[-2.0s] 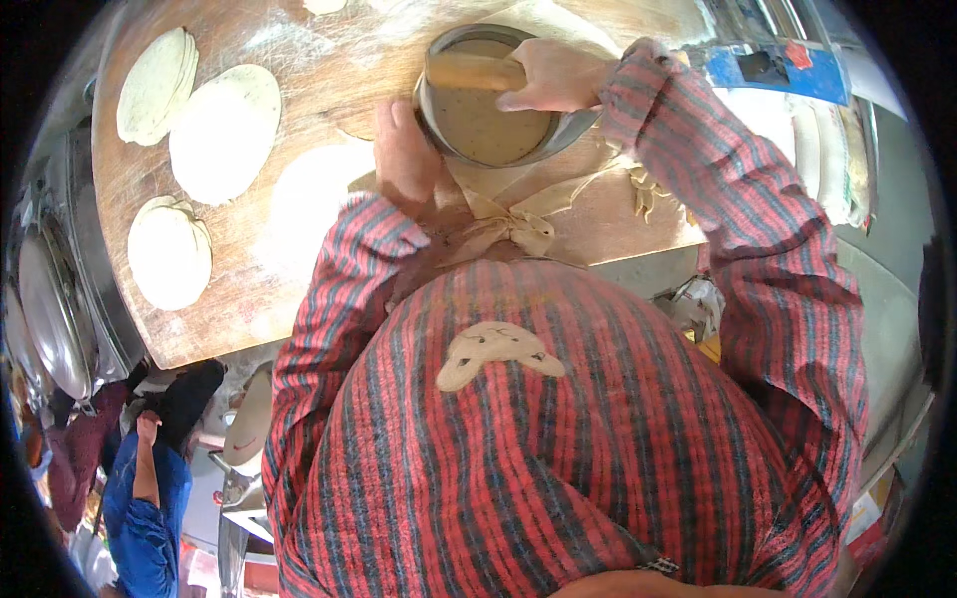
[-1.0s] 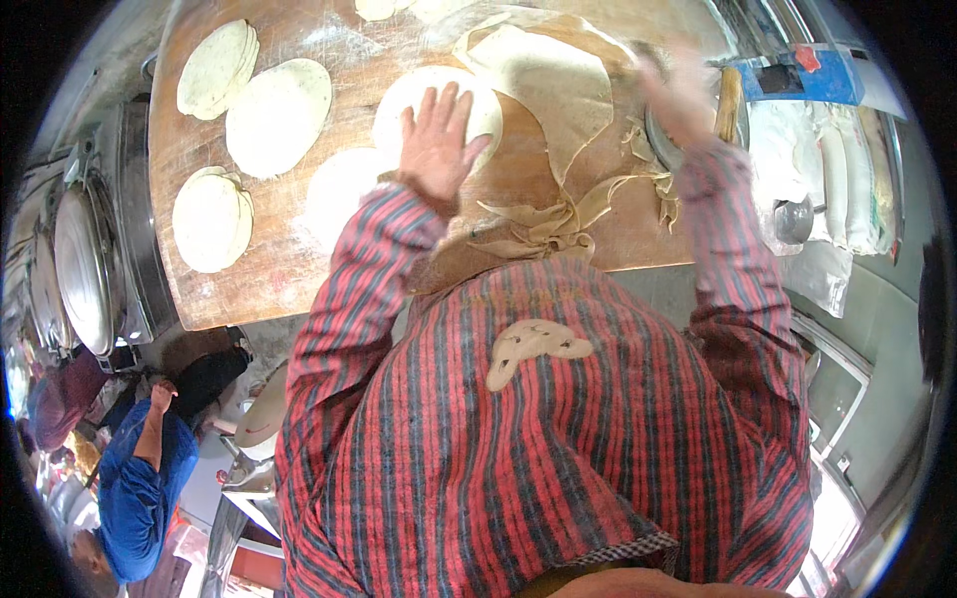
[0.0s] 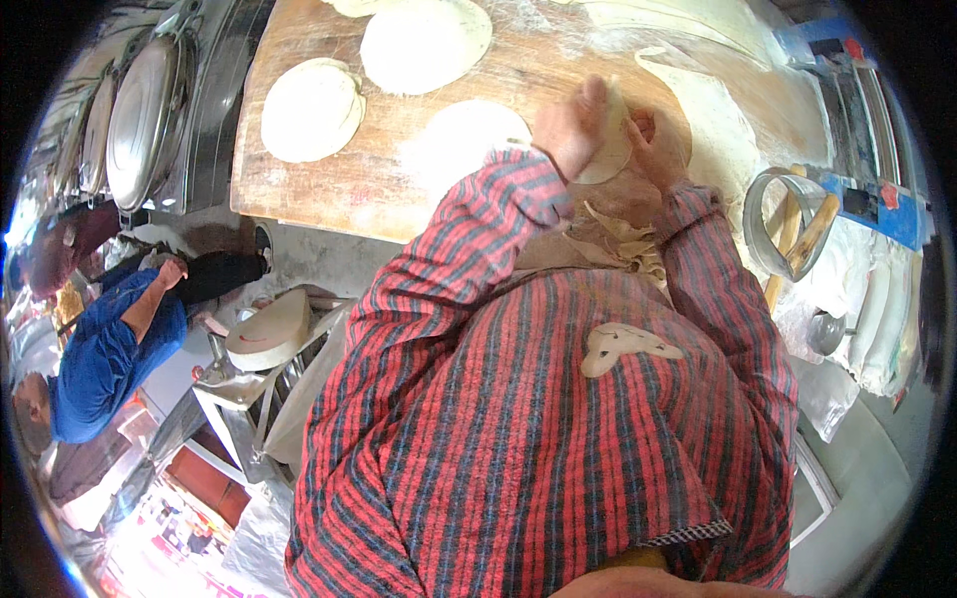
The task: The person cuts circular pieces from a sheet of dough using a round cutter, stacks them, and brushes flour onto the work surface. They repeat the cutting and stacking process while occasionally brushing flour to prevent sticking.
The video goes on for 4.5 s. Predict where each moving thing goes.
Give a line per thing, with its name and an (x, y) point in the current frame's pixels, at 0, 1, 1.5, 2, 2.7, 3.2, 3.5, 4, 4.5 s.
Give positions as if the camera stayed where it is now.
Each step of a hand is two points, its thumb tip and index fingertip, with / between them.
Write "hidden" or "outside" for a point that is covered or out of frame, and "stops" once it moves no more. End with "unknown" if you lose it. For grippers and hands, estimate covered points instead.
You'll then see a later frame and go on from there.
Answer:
round metal cutter with wooden handle: (785, 224) (785, 224) (785, 224) (785, 224) (820, 298) (838, 307) stops
round dough piece: (601, 135) (494, 158) (434, 36) (426, 38) stops
small stack of dough rounds: (471, 145) (483, 176) (427, 43) stops
large ragged dough offcut: (721, 149) (721, 149) (703, 151) (626, 195) (671, 220) (681, 197) (659, 184) (656, 168) (629, 170)
small pile of dough trimmings: (738, 244) (738, 244) (738, 244) (738, 244) (738, 244) (733, 213) (661, 207) (661, 179) (629, 173)
left hand: (597, 107)/(583, 98) (473, 126)/(448, 101) (467, 113)/(444, 68) (569, 249)/(559, 158) (608, 283)/(613, 203) (647, 219)/(633, 144) (647, 222)/(646, 151) (647, 220)/(656, 177) (640, 206)/(637, 142)
right hand: (620, 119)/(635, 113) (580, 182)/(582, 152) (706, 116)/(737, 111) (761, 236)/(791, 223) (826, 303)/(832, 305) (717, 209)/(755, 190) (648, 190)/(666, 153) (640, 229)/(650, 182) (619, 162)/(608, 135)

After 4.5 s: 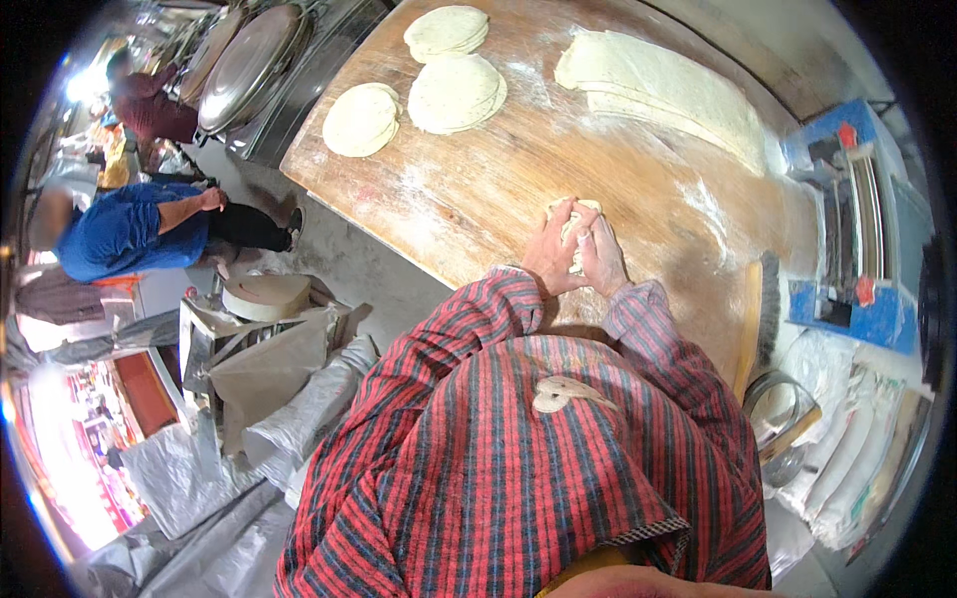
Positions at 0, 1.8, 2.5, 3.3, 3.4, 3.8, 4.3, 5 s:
rectangular dough sheet: (665, 87) (665, 87) (665, 87) (665, 87) (663, 82) (664, 93) (641, 68) (558, 42)
left hand: (591, 276)/(593, 212) (165, 328)/(158, 325) (521, 188)/(500, 148) (506, 186)/(491, 151) (505, 186)/(490, 151) (502, 189)/(488, 154) (502, 189)/(489, 153) (510, 171)/(498, 148)
right hand: (576, 229)/(577, 207) (532, 226)/(536, 186) (606, 256)/(632, 230) (703, 132)/(729, 126) (718, 134)/(743, 132) (739, 136)/(756, 147) (686, 69)/(690, 88) (622, 20)/(614, 8)

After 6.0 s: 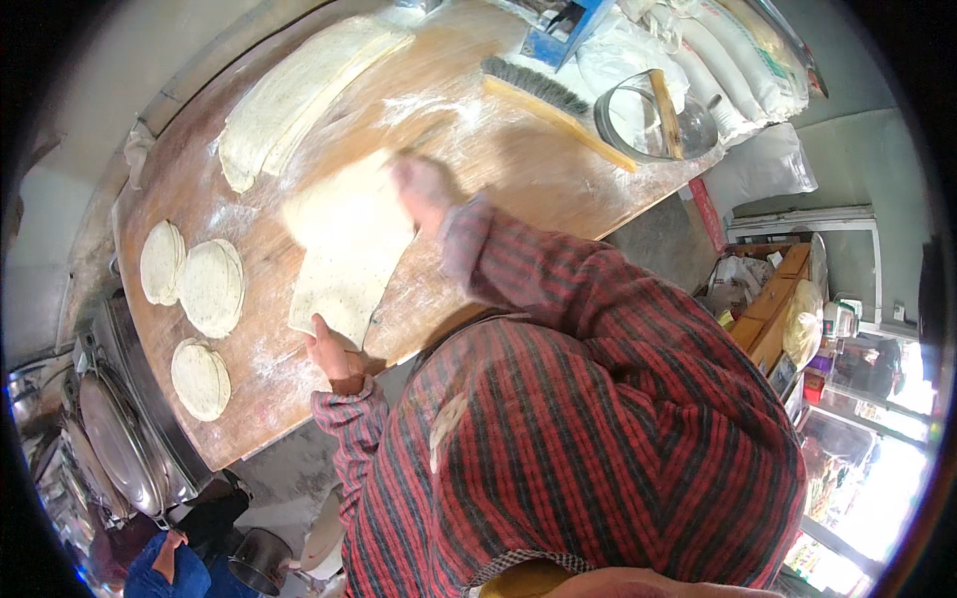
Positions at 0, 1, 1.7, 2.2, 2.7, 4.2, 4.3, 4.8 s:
rectangular dough sheet: (351, 239) (377, 215) (375, 223) (381, 214) (375, 221) outside stops
left hand: (314, 316)/(311, 307) (327, 308)/(325, 315) (322, 309)/(305, 319) (331, 301)/(296, 312) (343, 287)/(306, 311) (421, 161)/(395, 163) (438, 203)/(410, 200) (447, 213)/(420, 211)
right hand: (395, 173)/(392, 177) (641, 69)/(635, 66) (427, 143)/(412, 126) (345, 313)/(314, 302) (451, 141)/(447, 116) outside outside outside

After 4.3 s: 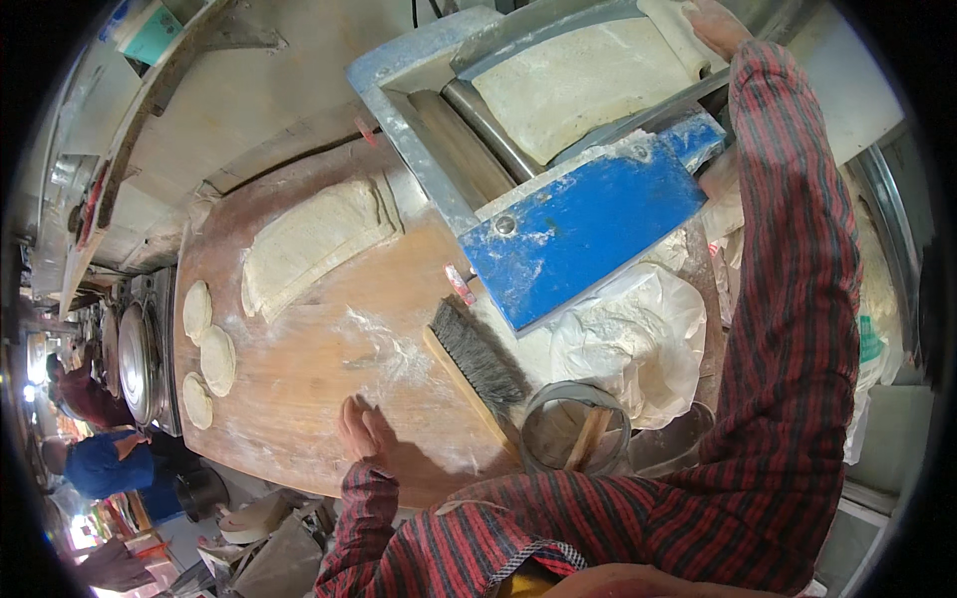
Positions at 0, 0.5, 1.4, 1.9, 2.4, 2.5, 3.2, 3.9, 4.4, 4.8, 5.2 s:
round metal cutter with wooden handle: (576, 429) (576, 429) (576, 429) (576, 429) (576, 429) (576, 429) (630, 338) (629, 353) stops
wooden brush with dark bristles: (476, 369) (476, 369) (476, 369) (476, 369) (476, 369) (476, 369) (476, 369) (383, 364) (236, 449) (336, 445) (477, 469)
rectangular dough sheet: (586, 82) (586, 85) (607, 79) (613, 70) hidden hidden hidden (470, 212) stops
left hand: (368, 409)/(350, 395) (372, 419)/(356, 405) (377, 416)/(361, 403) (380, 413)/(362, 401) (373, 406)/(356, 394) (372, 406)/(355, 393) (293, 449)/(272, 442) (280, 440)/(262, 434) (239, 467)/(236, 463) (262, 439)/(247, 433) (273, 430)/(262, 424)
right hand: (687, 19)/(687, 19) (670, 3)/outside (668, 23)/(676, 16) (699, 17)/(700, 9) (700, 234)/(700, 181) (637, 388)/(636, 346) (645, 356)/(677, 329) (406, 413)/(411, 412) (244, 454)/(252, 460) (379, 476)/(386, 469) (529, 503)/(530, 497)

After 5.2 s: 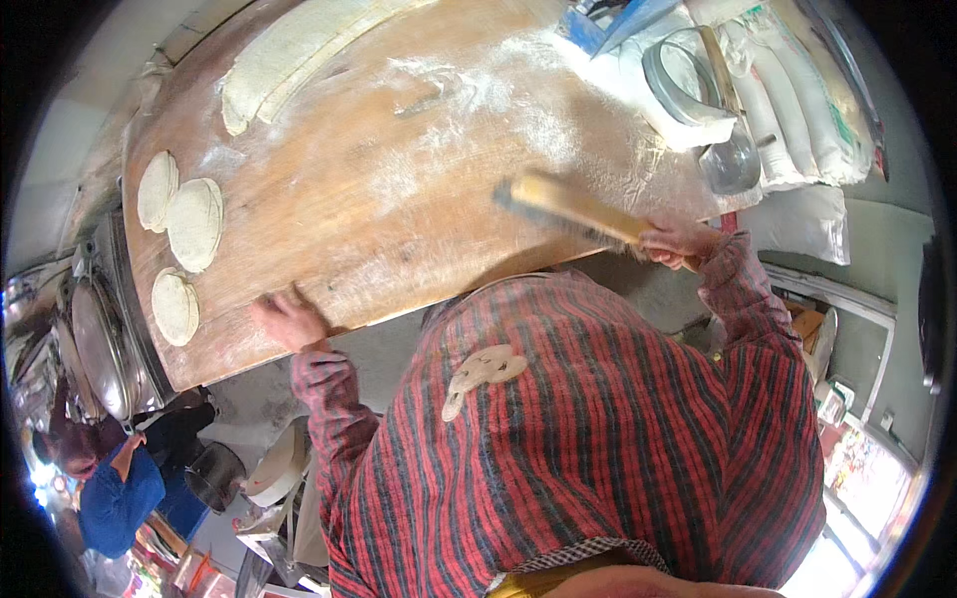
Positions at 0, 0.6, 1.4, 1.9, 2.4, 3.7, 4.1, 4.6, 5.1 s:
wooden brush with dark bristles: (580, 214) (485, 72) (583, 155) (591, 157) (591, 157) (591, 157) (591, 157) (587, 150) (612, 138)
rectangular dough sheet: outside outside outside outside outside outside outside (510, 6) (512, 33)
left hand: (284, 287)/(265, 290) (336, 259)/(305, 256) (411, 99)/(389, 90) (539, 18)/(523, 10) (454, 19)/(433, 8) (428, 12)/(402, 21) (415, 45)/(394, 35) (414, 87)/(391, 82) (423, 87)/(390, 80)
right hand: (646, 239)/(637, 241) (515, 125)/(519, 119) (633, 187)/(646, 164) (636, 198)/(648, 167) (636, 196)/(651, 168) (637, 196)/(649, 165) (637, 195)/(646, 166) (638, 179)/(649, 159) (665, 190)/(674, 175)

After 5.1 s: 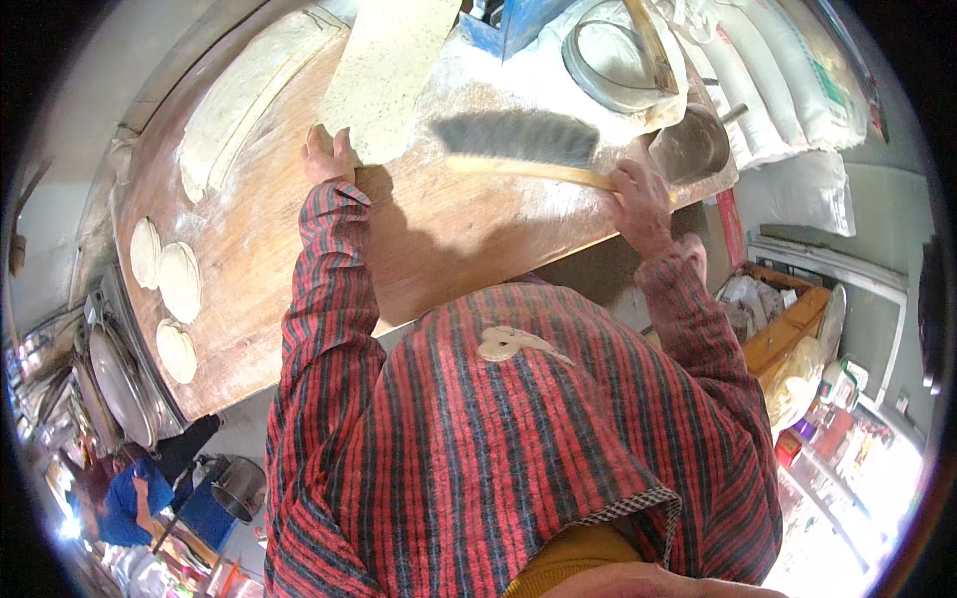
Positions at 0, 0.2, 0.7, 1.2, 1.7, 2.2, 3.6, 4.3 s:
round metal cutter with wooden handle: (618, 60) (618, 60) (618, 60) (618, 60) (618, 60) (618, 60) (427, 266) (264, 245)
wooden brush with dark bristles: (526, 152) (633, 174) (431, 162) (341, 183) (413, 160) (474, 77) (477, 165) hidden
rectangular dough sheet: (389, 72) (379, 89) (364, 111) (339, 89) (336, 103) (353, 96) (285, 179) (269, 154)
left hand: (345, 130)/(317, 128) (348, 146)/(320, 137) (356, 169)/(326, 151) (328, 221)/(310, 201) (320, 225)/(304, 201) (308, 212)/(288, 198) (251, 258)/(239, 254) (263, 264)/(248, 246)
right hand: (606, 195)/(613, 176) (633, 258)/(633, 262) (473, 225)/(471, 232) (413, 187)/(423, 185) (498, 166)/(503, 171) (549, 140)/(553, 119) (467, 253)/(466, 229) (284, 215)/(271, 214)

